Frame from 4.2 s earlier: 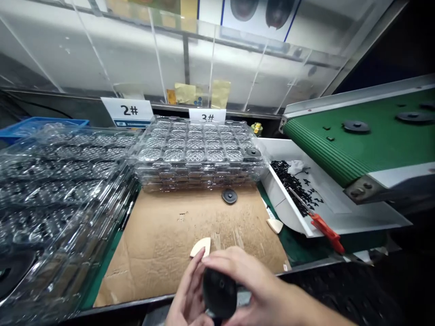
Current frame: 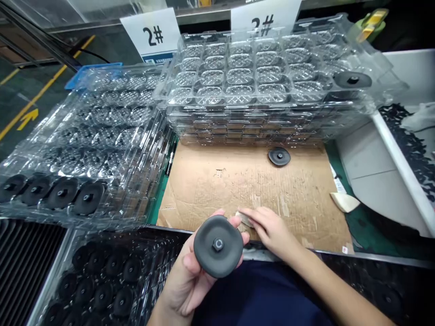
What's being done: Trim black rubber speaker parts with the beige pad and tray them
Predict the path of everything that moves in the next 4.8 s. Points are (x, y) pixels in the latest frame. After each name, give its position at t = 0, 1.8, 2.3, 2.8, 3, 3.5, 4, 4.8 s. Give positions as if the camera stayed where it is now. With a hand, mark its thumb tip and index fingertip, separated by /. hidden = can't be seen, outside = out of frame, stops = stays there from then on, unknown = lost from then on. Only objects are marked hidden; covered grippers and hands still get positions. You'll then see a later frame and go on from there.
beige wedge-shaped pad: (243, 219) (244, 205) (190, 246) (218, 207) (241, 230) (233, 234) (238, 219) (199, 255)
black rubber speaker part: (218, 245) (210, 231) (215, 241) (220, 253) (212, 252) (225, 255) (211, 240) (204, 241)
left hand: (190, 257)/(220, 214) (195, 246)/(205, 208) unknown
right hand: (256, 215)/(243, 207) (248, 214)/(236, 201) (224, 264)/(198, 238) (239, 223)/(216, 215) (248, 228)/(235, 220) (241, 248)/(215, 238) (252, 218)/(239, 212) (227, 266)/(201, 247)

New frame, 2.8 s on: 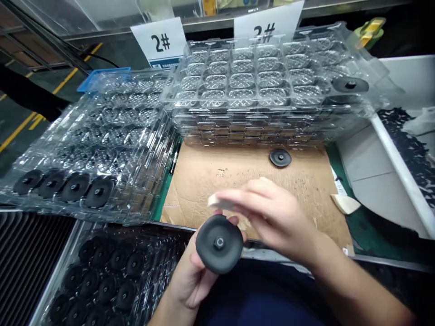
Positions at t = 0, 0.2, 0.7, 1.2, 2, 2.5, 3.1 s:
beige wedge-shaped pad: (219, 201) (241, 228) (229, 225) (239, 217) (201, 242) (234, 207) (237, 205)
black rubber speaker part: (220, 244) (215, 244) (222, 246) (213, 233) (209, 233) (206, 232) (225, 230)
left hand: (201, 254)/(222, 214) (190, 254)/(213, 215) (209, 256)/(230, 222) (188, 243)/(210, 210) unknown
right hand: (237, 215)/(216, 208) (247, 225)/(235, 217) (239, 236)/(215, 228) (251, 216)/(239, 210) (226, 253)/(202, 236) (242, 206)/(234, 198) (250, 231)/(236, 214)

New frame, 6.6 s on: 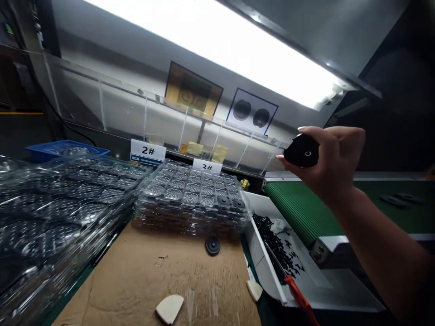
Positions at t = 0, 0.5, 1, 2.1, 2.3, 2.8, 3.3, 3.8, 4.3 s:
beige wedge-shaped pad: (170, 309) (170, 309) (170, 309) (170, 299) (171, 304) (174, 273) (193, 275) (200, 278) (196, 282)
black rubber speaker part: (302, 151) (355, 248) hidden (140, 280) (147, 279) (180, 275) (184, 294) (183, 287) (176, 287)
right hand: (280, 158)/(303, 132) (290, 272)/(331, 196) unknown

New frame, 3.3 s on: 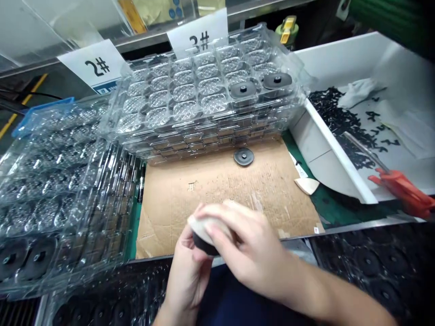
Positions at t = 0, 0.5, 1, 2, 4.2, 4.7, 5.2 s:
beige wedge-shaped pad: (207, 227) (220, 225) (216, 228) (216, 212) (229, 233) (195, 236) (197, 214)
black rubber speaker part: (206, 239) (200, 235) (194, 233) (194, 222) (192, 261) (192, 252) (192, 244)
left hand: (206, 246)/(200, 212) (188, 245)/(190, 212) (181, 240)/(184, 211) (183, 231)/(190, 209) (185, 272)/(196, 228) unknown
right hand: (212, 242)/(193, 230) (232, 242)/(214, 229) (219, 242)/(203, 236) (220, 222)/(206, 209) (236, 223)/(221, 223) (197, 259)/(176, 256) (213, 224)/(191, 223)

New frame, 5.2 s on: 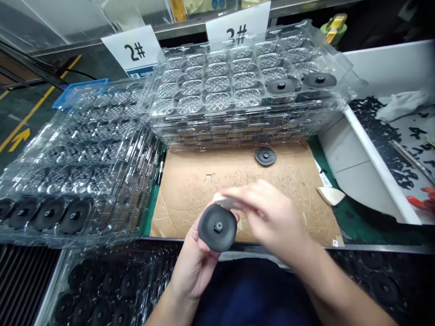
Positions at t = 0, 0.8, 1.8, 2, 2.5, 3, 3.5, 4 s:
beige wedge-shaped pad: (226, 199) (190, 227) (243, 215) (194, 222) (231, 240) (209, 240) (240, 203) (242, 203)
black rubber speaker part: (217, 227) (202, 241) (200, 219) (211, 210) (209, 236) (216, 261) (214, 244) (234, 234)
left hand: (204, 236)/(212, 205) (208, 242)/(203, 209) (193, 231)/(193, 201) (207, 230)/(205, 202) (212, 252)/(206, 213) (222, 247)/(232, 232) (191, 234)/(225, 220) (240, 256)/(211, 207)
right hand: (243, 211)/(220, 207) (213, 235)/(187, 224) (246, 213)/(237, 206) (224, 238)/(202, 219) (235, 243)/(215, 237) (218, 242)/(195, 243) (250, 214)/(240, 206) (257, 227)/(248, 219)

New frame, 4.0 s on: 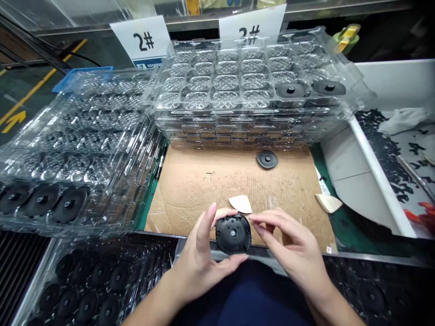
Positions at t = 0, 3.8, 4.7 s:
beige wedge-shaped pad: (241, 203) (241, 203) (234, 209)
black rubber speaker part: hidden (375, 132) (201, 199)
left hand: (236, 255)/(213, 204) (212, 204)/(215, 197) (189, 196)/(200, 186)
right hand: (256, 228)/(247, 219) (364, 168)/(390, 85) (238, 210)/(234, 202)

